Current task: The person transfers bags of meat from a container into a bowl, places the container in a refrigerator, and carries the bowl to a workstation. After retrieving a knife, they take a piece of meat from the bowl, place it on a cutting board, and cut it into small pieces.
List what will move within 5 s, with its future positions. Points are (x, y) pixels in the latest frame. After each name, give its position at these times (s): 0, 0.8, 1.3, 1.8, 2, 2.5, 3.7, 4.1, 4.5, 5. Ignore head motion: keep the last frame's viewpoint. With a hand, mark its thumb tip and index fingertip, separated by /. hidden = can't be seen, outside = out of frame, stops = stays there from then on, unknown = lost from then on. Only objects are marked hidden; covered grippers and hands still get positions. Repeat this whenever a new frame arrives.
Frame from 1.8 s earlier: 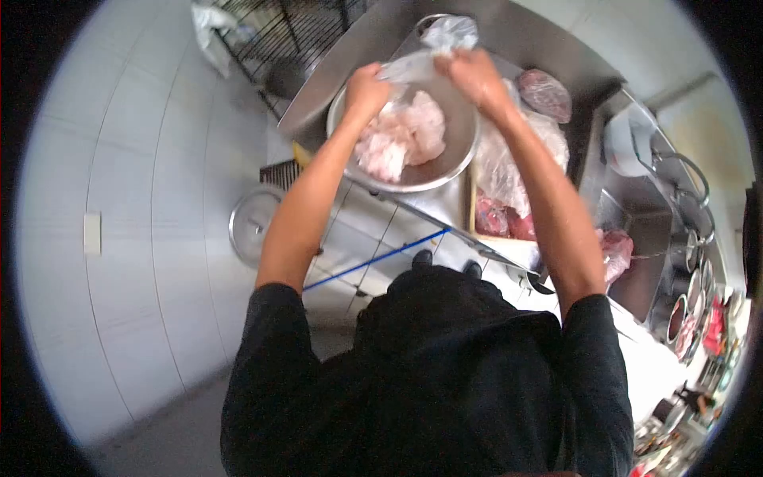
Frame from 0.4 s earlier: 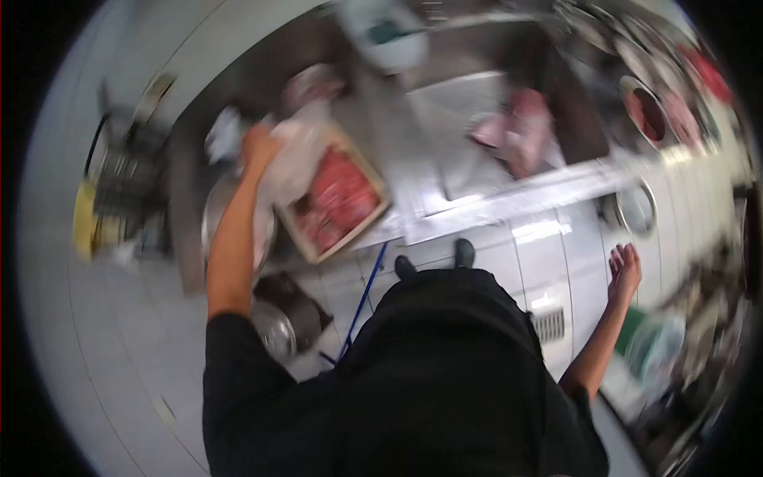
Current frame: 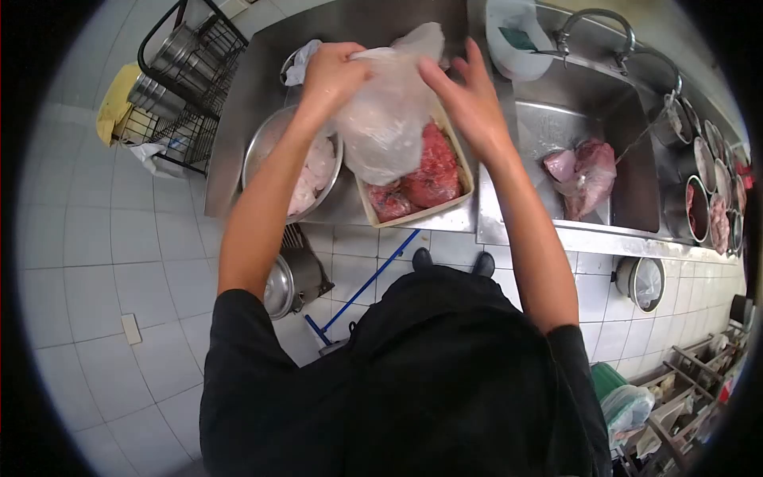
large translucent plastic bag: (386, 110) (412, 57) stops
clear plastic chicken bag: hidden (243, 131) (388, 112) (439, 159) (448, 159) (450, 156) (418, 164) (286, 160) (285, 156) (303, 156)
left hand: (362, 68)/(368, 61) (204, 131)/(212, 118) (325, 118)/(338, 112) (430, 177)/(427, 163) (440, 175)/(437, 163) (446, 164)/(442, 147) (369, 176)/(365, 177) (255, 134)/(253, 145) (248, 136)/(253, 137) (282, 167)/(282, 167)
right hand: (434, 71)/(463, 56) (413, 30)/(438, 23) (420, 53)/(365, 80) (442, 158)/(451, 131) (452, 151)/(456, 136) (450, 150)/(462, 135) (461, 88)/(462, 88) (313, 152)/(317, 127) (277, 140)/(291, 142) (304, 134)/(312, 133)

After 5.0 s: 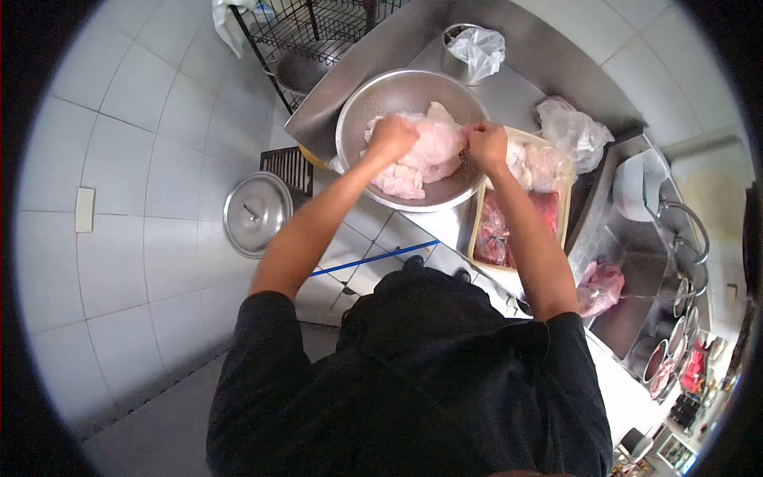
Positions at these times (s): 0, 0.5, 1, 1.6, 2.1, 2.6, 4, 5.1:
clear plastic chicken bag: (434, 140) (425, 84) (540, 105) (521, 82) stops
clear plastic chicken bag: (548, 166) (548, 166) (548, 166) (548, 166) (548, 165) (598, 164) (563, 248) (563, 233)
left hand: (416, 140)/(411, 138) (408, 50)/(413, 44) (552, 74)/(543, 61) (524, 186)/(526, 165) (531, 217)/(528, 201) (555, 149)/(557, 152) (556, 260)/(561, 251) (555, 239)/(554, 216)
right hand: (464, 128)/(468, 131) (493, 74)/(490, 78) (572, 121)/(576, 108) (596, 125)/(605, 119) (538, 170)/(547, 158) (623, 166)/(618, 148) (565, 253)/(580, 241) (573, 243)/(576, 224)

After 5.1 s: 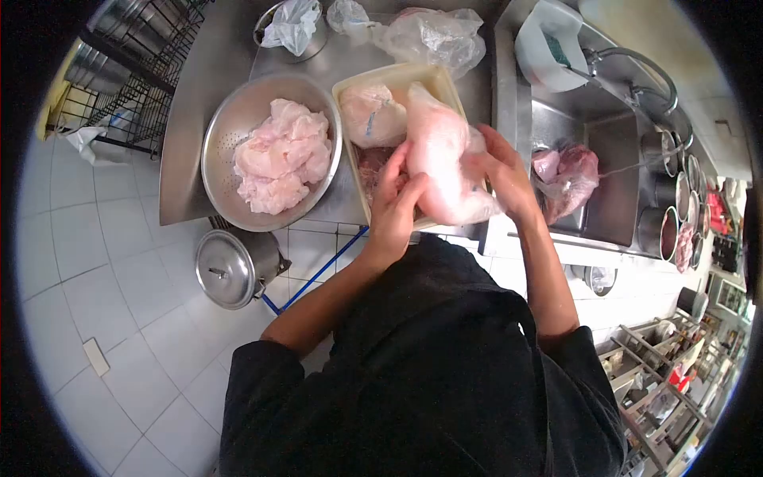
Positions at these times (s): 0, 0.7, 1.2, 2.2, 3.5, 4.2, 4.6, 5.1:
clear plastic chicken bag: (446, 161) (454, 165) (466, 164) (273, 156) (237, 149) (238, 120) (476, 166) (612, 368)
left hand: (426, 180)/(420, 150) (448, 185)/(453, 169) (459, 189)/(476, 173) (262, 97)/(258, 114) (210, 160)/(211, 167) (228, 119)/(230, 106) (461, 202)/(454, 149) (446, 122)/(420, 95)
right hand: (465, 166)/(468, 137) (470, 163)/(476, 143) (493, 167)/(498, 149) (305, 178)/(305, 153) (235, 116)/(244, 114) (237, 105)/(255, 95) (497, 155)/(502, 151) (620, 365)/(617, 360)

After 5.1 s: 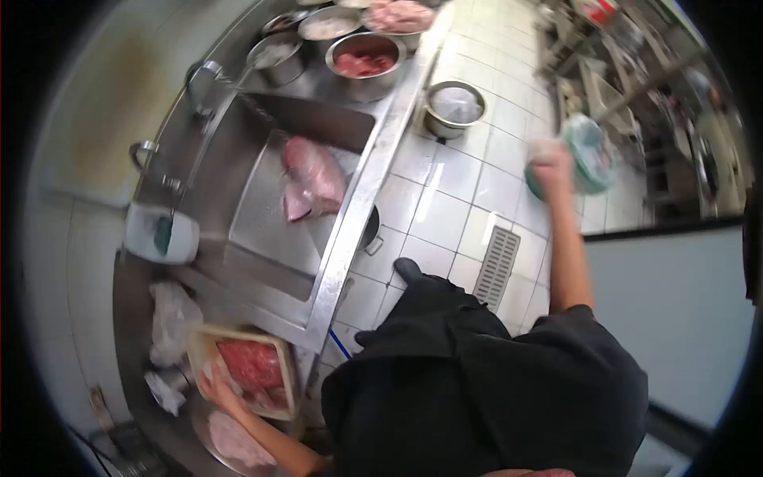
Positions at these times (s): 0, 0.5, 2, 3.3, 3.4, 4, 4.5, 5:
beige rectangular plastic container: (243, 371) (243, 371) (243, 371) (243, 371) (243, 371) (241, 372) (276, 383) (307, 395)
large translucent plastic bag: (174, 322) (174, 322) (257, 260) hidden hidden hidden hidden hidden
small bag of dark meat: hidden hidden (172, 303) (210, 337) (210, 344) (211, 354) (233, 358) (263, 386)
left hand: (212, 363)/(200, 367) (168, 359)/(163, 380) (174, 306)/(155, 295) (222, 341)/(214, 338) (211, 336)/(204, 339) (268, 409)/(261, 418) (290, 420)/(289, 418) (346, 418)/(349, 419)
right hand: (544, 142)/(537, 142) (281, 246)/(282, 228) (252, 253)/(254, 260) (511, 188)/(510, 191) (457, 191)/(456, 187) (226, 338)/(220, 324) (258, 350)/(258, 350) (275, 354)/(272, 355)

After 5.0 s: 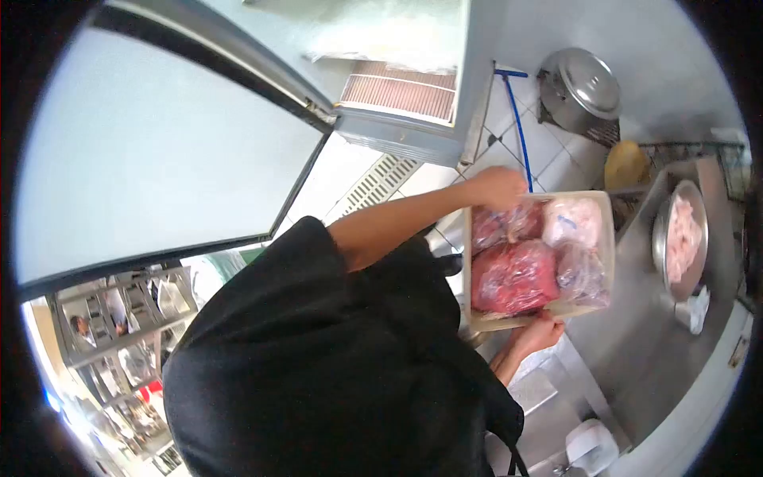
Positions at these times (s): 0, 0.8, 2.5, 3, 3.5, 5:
steel colander bowl of chicken: (681, 240) (681, 240) (681, 240) (681, 240) (656, 204) (454, 370)
beige rectangular plastic container: (539, 259) (408, 115) (393, 148) (393, 148) hidden hidden
small bag of dark meat: (582, 273) (437, 86) hidden hidden hidden hidden
left hand: (511, 203)/(509, 198) (348, 142)/(345, 139) (455, 463)/(458, 462) (533, 425)/(540, 420) (628, 184)/(631, 183) (412, 265)/(433, 272)
right hand: (547, 309)/(550, 310) (466, 125)/(462, 124) (463, 465)/(471, 465) outside (473, 436)/(468, 436) (380, 366)/(405, 374)

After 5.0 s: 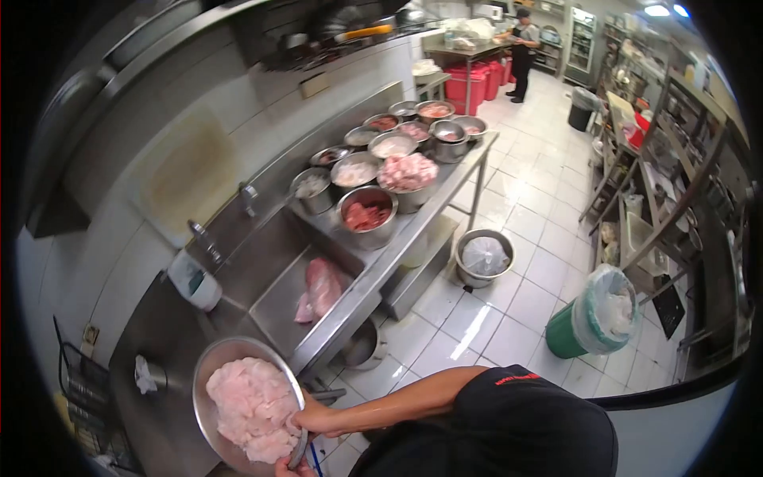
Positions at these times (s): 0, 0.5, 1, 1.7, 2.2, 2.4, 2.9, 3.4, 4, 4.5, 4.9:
steel colander bowl of chicken: (249, 405) (429, 274) (541, 207) (597, 173) (620, 141) (619, 145) (591, 138) (571, 130) (579, 147) (597, 171) (602, 170)
left hand: (296, 463)/(285, 454) (410, 336)/(405, 329) (514, 233)/(513, 233) (582, 179)/(578, 181) (606, 140)/(606, 141) (607, 142)/(606, 144) (585, 135)/(582, 138) (566, 125)/(563, 129) (572, 142)/(570, 144) (591, 158)/(585, 160) (569, 155)/(565, 158)
right hand: (285, 421)/(288, 395) (452, 308)/(454, 292) (546, 236)/(544, 237) (600, 189)/(596, 192) (620, 152)/(620, 155) (620, 155)/(619, 158) (598, 144)/(594, 148) (576, 134)/(574, 138) (580, 148)/(579, 151) (592, 173)/(591, 175) (593, 177)/(589, 179)

